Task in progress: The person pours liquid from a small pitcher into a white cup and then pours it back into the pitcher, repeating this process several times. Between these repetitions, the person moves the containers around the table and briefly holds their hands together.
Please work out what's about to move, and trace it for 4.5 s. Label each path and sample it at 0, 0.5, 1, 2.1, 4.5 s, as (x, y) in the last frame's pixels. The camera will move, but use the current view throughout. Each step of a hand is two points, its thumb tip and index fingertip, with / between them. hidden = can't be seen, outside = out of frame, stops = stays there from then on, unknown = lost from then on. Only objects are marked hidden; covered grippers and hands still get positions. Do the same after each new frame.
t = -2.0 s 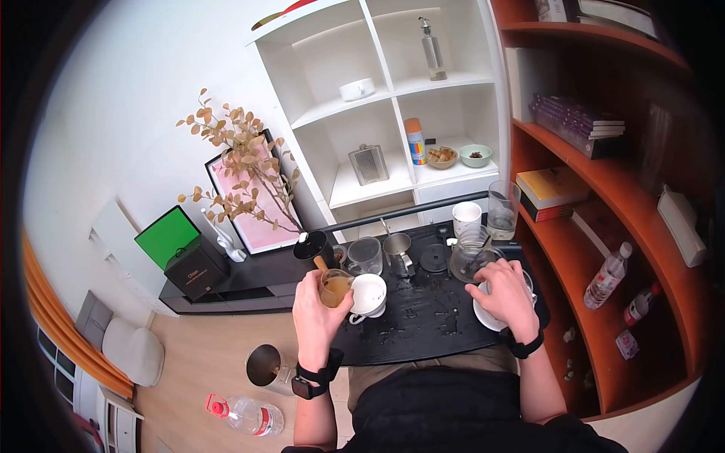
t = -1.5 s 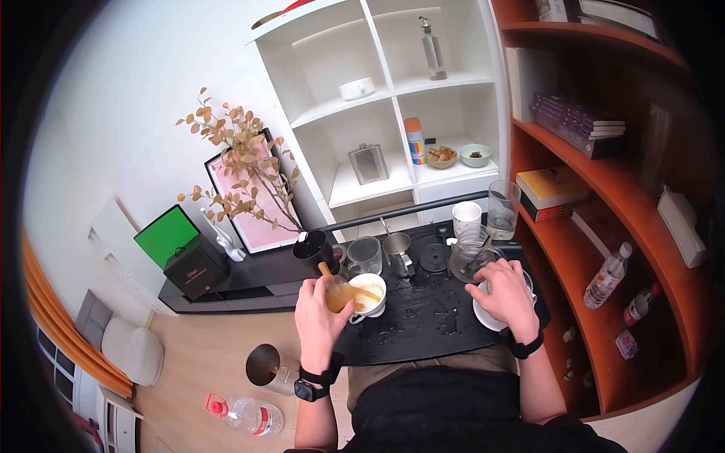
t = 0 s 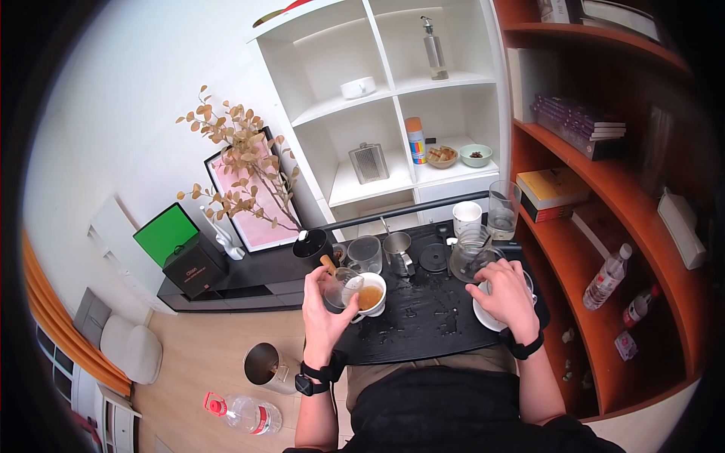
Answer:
small glass pitcher with wooden handle: (341, 287) (397, 289) (404, 293) (403, 300) (403, 300)
left hand: (356, 297)/(330, 270) (399, 306)/(383, 277) (408, 306)/(395, 282) (382, 317)/(344, 274) (376, 309)/(362, 257)

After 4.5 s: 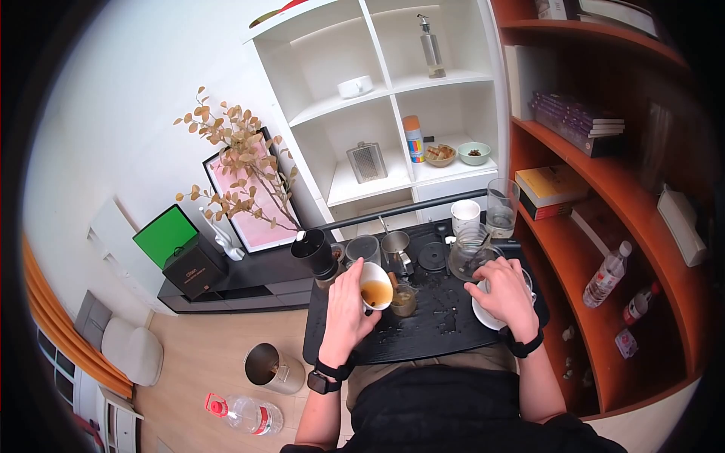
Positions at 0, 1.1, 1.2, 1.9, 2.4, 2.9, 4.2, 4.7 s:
small glass pitcher with wooden handle: (402, 299) (402, 299) (402, 299) (402, 299) (402, 299) (402, 299) (393, 292) (341, 282)
white ceramic teacup: (375, 288) (381, 275) (380, 278) (355, 291) (363, 296) stops
left hand: (375, 309)/(360, 257) (378, 300)/(405, 263) (377, 302)/(401, 261) (374, 304)/(328, 269) (382, 315)/(336, 276) (395, 309)/(382, 278) (398, 304)/(379, 279) (352, 292)/(329, 273)

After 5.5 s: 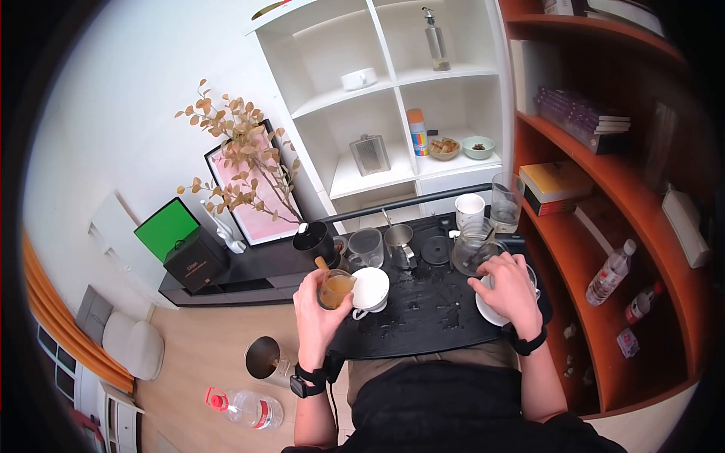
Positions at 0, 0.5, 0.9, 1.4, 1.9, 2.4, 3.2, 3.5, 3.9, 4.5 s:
small glass pitcher with wooden handle: (335, 289) (337, 292) (338, 291) (337, 288) (345, 283) (357, 283) (401, 275) (410, 285) (413, 289) (405, 289)
left hand: (349, 296)/(325, 272) (350, 300)/(333, 274) (351, 300)/(334, 273) (355, 298)/(325, 277) (358, 295)/(337, 266) (364, 296)/(353, 263) (406, 291)/(389, 261) (414, 297)/(398, 272) (413, 303)/(402, 276) (406, 306)/(387, 271)

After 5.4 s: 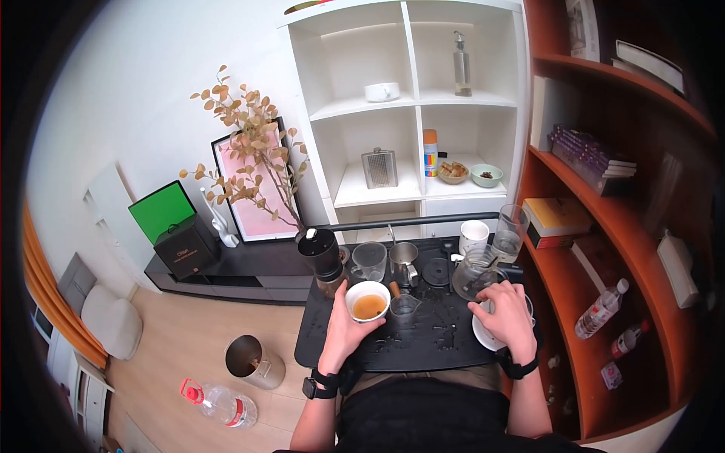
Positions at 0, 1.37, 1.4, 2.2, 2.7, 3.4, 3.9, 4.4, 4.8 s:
white ceramic teacup: (368, 302) (374, 300) (374, 300) (382, 298) (386, 296) (392, 296) (397, 296) (372, 290) (353, 299)
left hand: (384, 320)/(344, 280) (386, 318)/(350, 282) (385, 318)/(350, 281) (385, 318)/(366, 274) (385, 317)/(376, 271) (381, 317)/(402, 271) (380, 318)/(410, 275) (380, 311)/(350, 269) (374, 313)/(334, 282)

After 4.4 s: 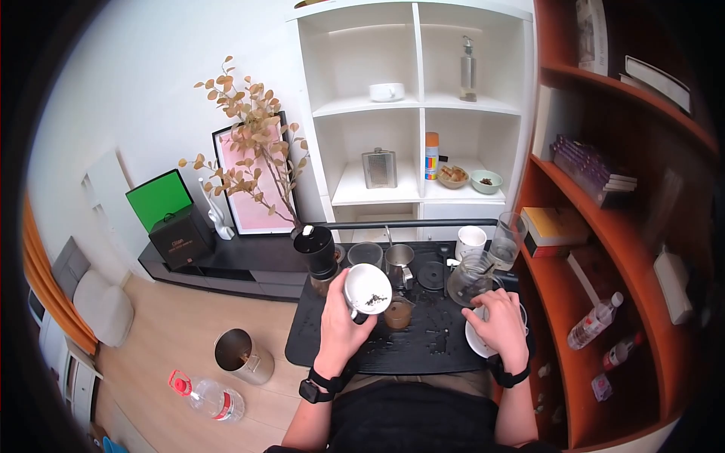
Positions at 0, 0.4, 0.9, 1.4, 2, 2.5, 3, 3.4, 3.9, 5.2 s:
small glass pitcher with wooden handle: (398, 311) (398, 311) (398, 311) (398, 311) (398, 311) (398, 311) (398, 311) (385, 294) (340, 291) (331, 294)
white ceramic teacup: (367, 291) (330, 302) (333, 308) (350, 307) (357, 304) (365, 308) stops
left hand: (374, 312)/(346, 269) (367, 314)/(329, 280) (373, 319)/(332, 283) (375, 318)/(335, 285) (375, 317)/(334, 283) (406, 320)/(390, 297) (410, 320)/(388, 299) (399, 309)/(376, 285) (354, 301)/(331, 276) (349, 307)/(330, 278)

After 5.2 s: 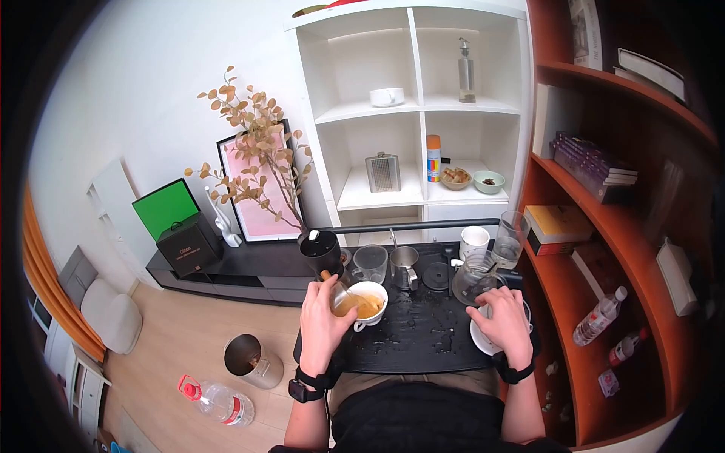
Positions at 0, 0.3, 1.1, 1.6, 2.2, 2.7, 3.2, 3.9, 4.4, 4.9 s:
small glass pitcher with wooden handle: (338, 296) (342, 294) (357, 295) (358, 296) (375, 298) (411, 311) (404, 309) stops
left hand: (355, 308)/(336, 280) (357, 307)/(335, 284) (361, 314)/(357, 276) (362, 310)/(353, 280) (383, 312)/(369, 284) (412, 324)/(404, 297) (404, 321)/(392, 295) (378, 320)/(355, 279) (380, 320)/(344, 285) (379, 317)/(347, 279)

